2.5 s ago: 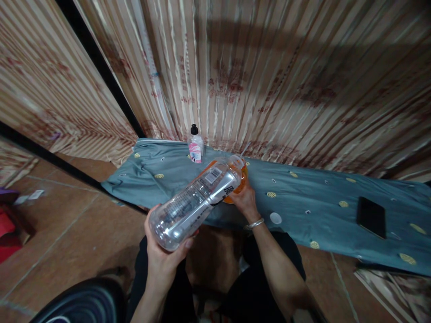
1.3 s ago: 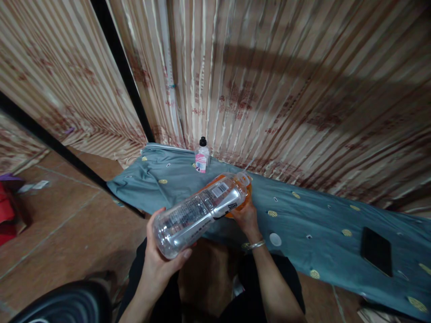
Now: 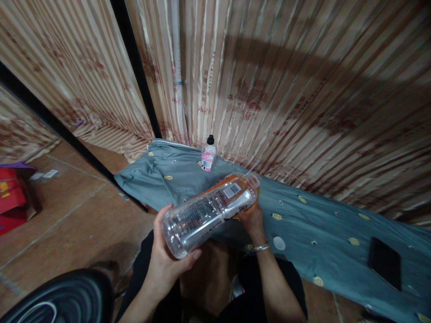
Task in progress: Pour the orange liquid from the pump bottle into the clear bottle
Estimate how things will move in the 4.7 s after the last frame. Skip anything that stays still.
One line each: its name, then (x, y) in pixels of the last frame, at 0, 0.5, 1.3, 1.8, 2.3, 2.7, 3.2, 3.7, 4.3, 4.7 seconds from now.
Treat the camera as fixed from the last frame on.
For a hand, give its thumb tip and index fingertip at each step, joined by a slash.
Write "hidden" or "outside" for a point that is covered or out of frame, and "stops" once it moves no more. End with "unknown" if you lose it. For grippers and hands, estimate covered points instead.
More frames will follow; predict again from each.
left hand: (203, 245)/(172, 206) (204, 255)/(171, 207) (200, 248)/(172, 208) stops

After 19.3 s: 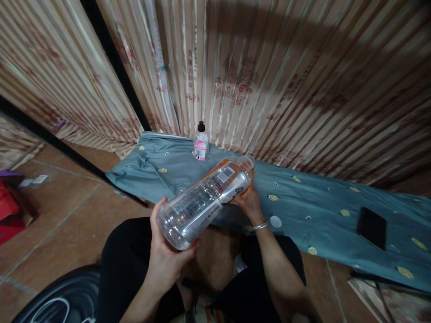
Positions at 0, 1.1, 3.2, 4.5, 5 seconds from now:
right hand: (227, 190)/(240, 175) (227, 191)/(240, 176) (229, 190)/(234, 178) (231, 190)/(236, 176) (235, 186)/(235, 177)

